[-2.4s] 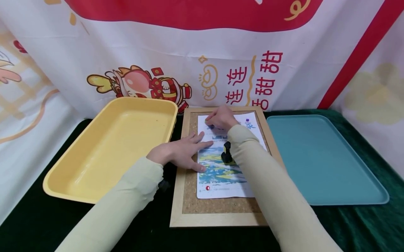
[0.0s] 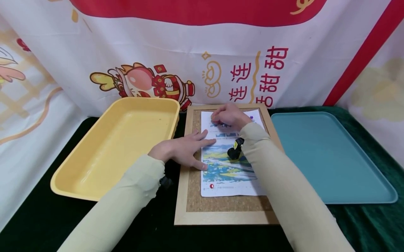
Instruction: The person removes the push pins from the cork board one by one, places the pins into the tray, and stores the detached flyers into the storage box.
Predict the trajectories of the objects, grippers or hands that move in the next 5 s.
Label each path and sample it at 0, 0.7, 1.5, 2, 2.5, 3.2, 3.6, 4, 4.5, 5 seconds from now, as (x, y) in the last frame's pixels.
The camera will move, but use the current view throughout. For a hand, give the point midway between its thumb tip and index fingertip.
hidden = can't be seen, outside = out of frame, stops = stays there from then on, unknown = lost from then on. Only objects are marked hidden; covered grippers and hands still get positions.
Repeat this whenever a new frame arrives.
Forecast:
right hand: (209, 119) (224, 109) (258, 105) (264, 105) (273, 102) (281, 112) (282, 116) stops

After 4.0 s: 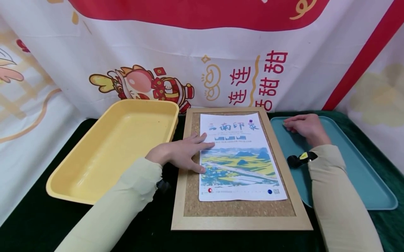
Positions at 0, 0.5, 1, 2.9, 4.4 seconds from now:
right hand: (282, 121) (282, 122) (282, 122) (254, 107) (248, 120)

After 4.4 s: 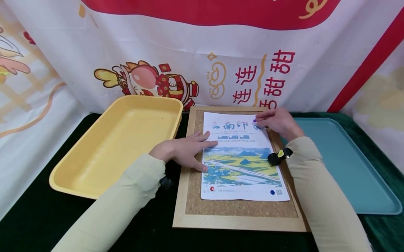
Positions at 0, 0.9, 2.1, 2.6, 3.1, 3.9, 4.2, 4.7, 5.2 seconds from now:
right hand: (252, 120) (251, 120) (252, 123) (254, 123) (256, 123) (268, 117) (274, 115) (285, 116) (292, 123)

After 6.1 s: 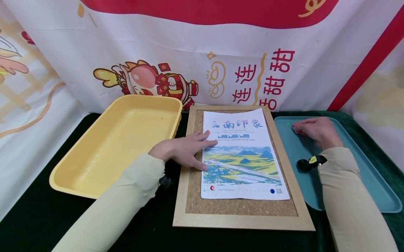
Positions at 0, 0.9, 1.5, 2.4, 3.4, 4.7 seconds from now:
right hand: (292, 125) (292, 125) (292, 124) (295, 119) (272, 110) (219, 152)

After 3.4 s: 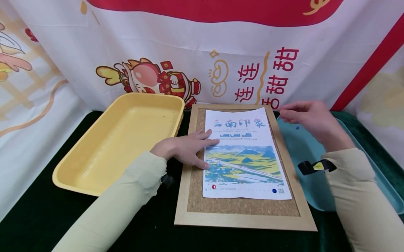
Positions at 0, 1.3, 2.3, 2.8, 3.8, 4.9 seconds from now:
red push pin: (214, 186) (214, 186) (214, 186) (213, 187) hidden (217, 167)
right hand: (275, 109) (221, 151) (211, 184) (211, 188) (212, 186) (216, 167)

